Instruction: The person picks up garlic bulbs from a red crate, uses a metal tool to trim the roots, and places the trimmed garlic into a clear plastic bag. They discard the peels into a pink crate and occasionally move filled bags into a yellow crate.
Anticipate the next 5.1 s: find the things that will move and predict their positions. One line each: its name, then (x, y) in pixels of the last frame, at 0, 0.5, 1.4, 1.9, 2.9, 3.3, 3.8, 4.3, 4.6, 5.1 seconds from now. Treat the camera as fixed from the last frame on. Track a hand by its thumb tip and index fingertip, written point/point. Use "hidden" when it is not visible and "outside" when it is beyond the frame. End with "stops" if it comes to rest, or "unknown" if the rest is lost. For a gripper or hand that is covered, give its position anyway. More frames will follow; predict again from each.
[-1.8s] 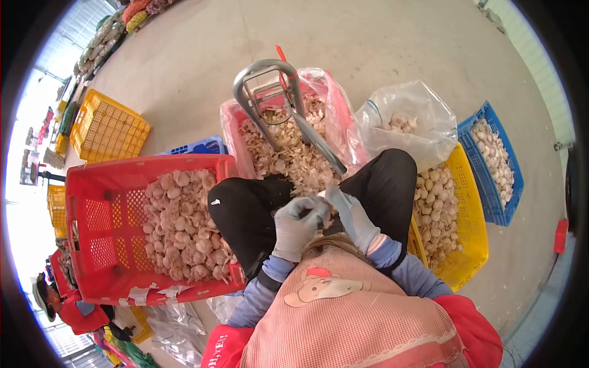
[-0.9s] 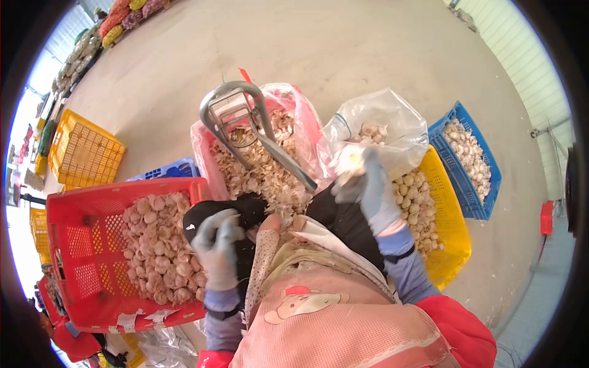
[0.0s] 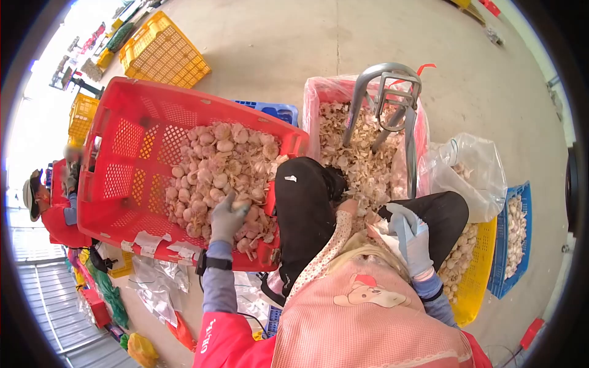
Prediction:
metal cutter lever: (410, 158) (410, 158) (416, 156) (415, 160) (414, 161) (414, 161) (431, 166) (413, 152) (411, 161) (411, 161)
garlic bulb: (239, 204) (381, 210) (381, 149) (383, 144) (418, 205) (384, 197) (378, 166) (383, 169) (406, 202) (406, 216)
left hand: (247, 203)/(237, 194) (386, 233)/(386, 183) (390, 157)/(384, 149) (394, 151)/(380, 141) (376, 207)/(375, 192) (387, 200)/(383, 183) (385, 171)/(374, 156) (389, 186)/(384, 149) (411, 222)/(407, 182) (393, 198)/(391, 198)
right hand: (397, 215)/(389, 210) (385, 220)/(381, 192) (420, 188)/(413, 188) (418, 191)/(420, 189) (433, 194)/(401, 205) (409, 203)/(396, 210) (453, 172)/(425, 172) (426, 169)/(427, 156) (415, 192)/(404, 196) (424, 198)/(402, 206)

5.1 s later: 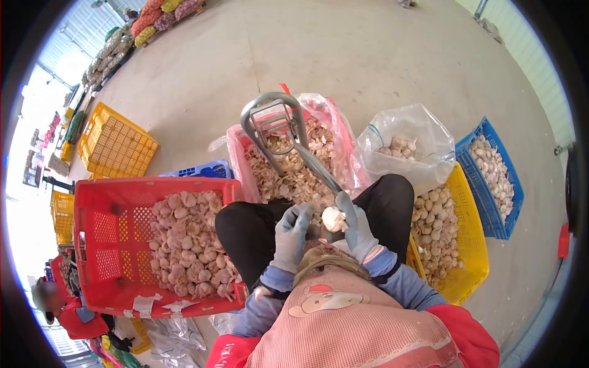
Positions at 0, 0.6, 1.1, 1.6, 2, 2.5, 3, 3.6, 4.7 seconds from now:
garlic bulb: (334, 219) (336, 218) (334, 228) (316, 228) (336, 222) (415, 138) hidden hidden hidden
left hand: (309, 210)/(312, 210) (319, 234)/(310, 210) (323, 239)/(323, 226) (306, 237)/(316, 217) (324, 235)/(321, 216) (193, 227)/(186, 216) (183, 234)/(169, 228) (188, 232)/(175, 223) (264, 171)/(258, 166)
right hand: (341, 197)/(330, 211) (345, 194)/(337, 210) (337, 202)/(331, 217) (330, 207)/(326, 219) (339, 210)/(327, 223) (429, 131)/(417, 147) (347, 192)/(340, 196) (440, 129)/(440, 127) (410, 126)/(400, 142)

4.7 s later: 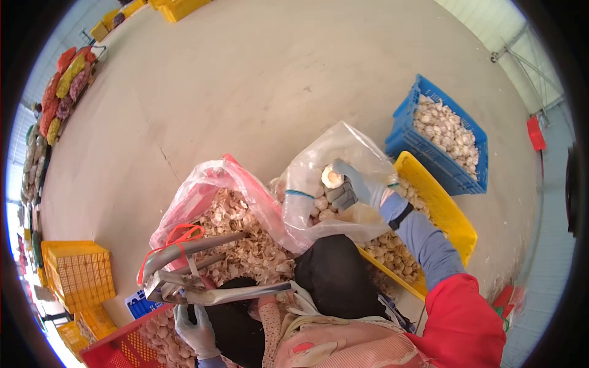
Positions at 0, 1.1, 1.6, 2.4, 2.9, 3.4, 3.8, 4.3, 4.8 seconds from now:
garlic bulb: (333, 176) (260, 360) (220, 322) (213, 306) (230, 323) (338, 222) hidden hidden hidden
left hand: (199, 307)/(191, 301) (268, 366)/(250, 345) (229, 330)/(212, 308) (221, 314)/(210, 294) (236, 331)/(226, 308) (341, 246)/(323, 211) (330, 271)/(320, 250) (356, 285)/(344, 251) (355, 281)/(346, 249)
right hand: (334, 162)/(328, 185) (293, 355)/(287, 341) (239, 328)/(245, 315) (242, 337)/(246, 315) (246, 339)/(233, 317) (359, 180)/(357, 173) (334, 170)/(339, 164) (336, 173)/(342, 161) (334, 194)/(344, 165)

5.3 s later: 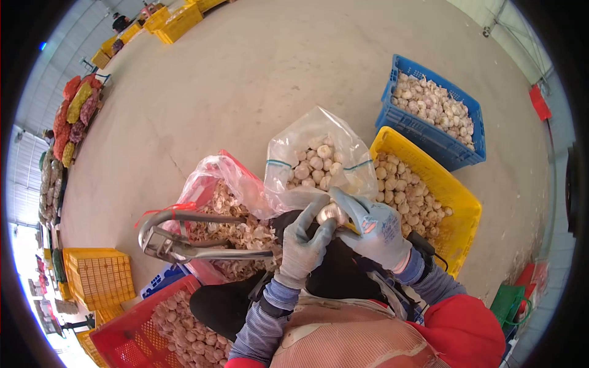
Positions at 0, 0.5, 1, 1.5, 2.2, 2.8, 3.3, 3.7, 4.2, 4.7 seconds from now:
garlic bulb: (331, 215) (335, 238) hidden hidden hidden hidden hidden hidden hidden hidden
garlic bulb: hidden hidden hidden hidden hidden (169, 354) (158, 345) (191, 314) (225, 294) hidden
garlic bulb: hidden hidden hidden hidden hidden hidden (172, 352) (209, 337) (227, 327) (237, 321)
left hand: (331, 221)/(325, 201) (324, 244)/(327, 222) (328, 236)/(334, 225) (324, 227)/(334, 222) (172, 332)/(166, 327) (159, 353)/(159, 349) (154, 349)/(154, 340) (198, 327)/(187, 299) (209, 311)/(205, 290) (214, 310)/(210, 292)
right hand: (341, 230)/(336, 191) (341, 254)/(342, 217) (387, 201)/(389, 180) (292, 176)/(298, 172) (251, 236)/(249, 224) (227, 255)/(231, 241) (228, 273)/(225, 255) (202, 319)/(191, 302) (225, 302)/(218, 284) (251, 311)/(248, 305)

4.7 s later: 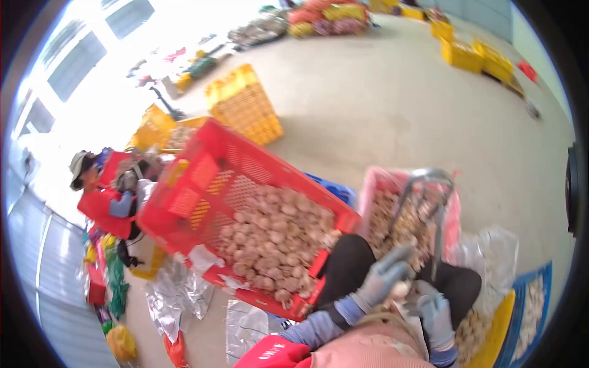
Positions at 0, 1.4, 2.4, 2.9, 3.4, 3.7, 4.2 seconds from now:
garlic bulb: hidden (418, 232) (420, 264) (424, 281) (414, 268) (408, 246) (415, 234)
left hand: (404, 266)/(409, 253) (424, 241)/(419, 222) (419, 276)/(418, 252) (410, 286)/(411, 277) (410, 270)/(415, 258) (408, 249)/(407, 237) (424, 240)/(416, 224)
right hand: (426, 296)/(418, 290) (439, 259)/(439, 255) (429, 269)/(429, 255) (440, 270)/(417, 277) (446, 262)/(449, 251) (438, 250)/(436, 247) (433, 248)/(442, 237)

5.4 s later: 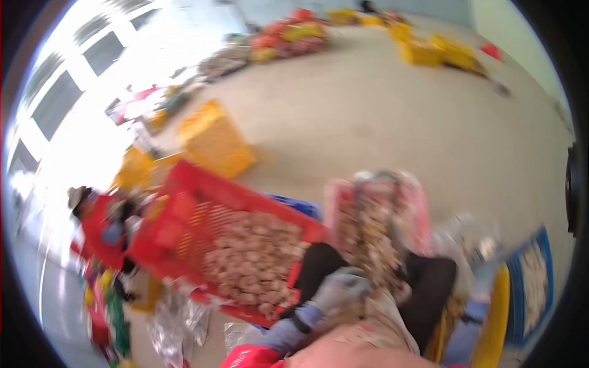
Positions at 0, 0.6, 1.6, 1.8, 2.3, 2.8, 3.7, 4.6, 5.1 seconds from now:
garlic bulb: hidden hidden (254, 244) (263, 237) (371, 235) (377, 228) (382, 270) (369, 237) (371, 238)
left hand: (362, 285)/(363, 281) (335, 272)/(338, 268) (261, 246)/(247, 239) (267, 242)/(258, 230) (374, 243)/(363, 220) (384, 231)/(366, 214) (376, 281)/(378, 272) (373, 241)/(368, 226) (375, 245)/(373, 230)
right hand: (499, 242)/(489, 242) (496, 241)/(477, 241) (440, 242)/(441, 232) (392, 244)/(403, 231) (401, 245)/(397, 249) (401, 249)/(402, 245) (386, 264)/(384, 260) (395, 237)/(391, 246) (393, 245)/(406, 228)

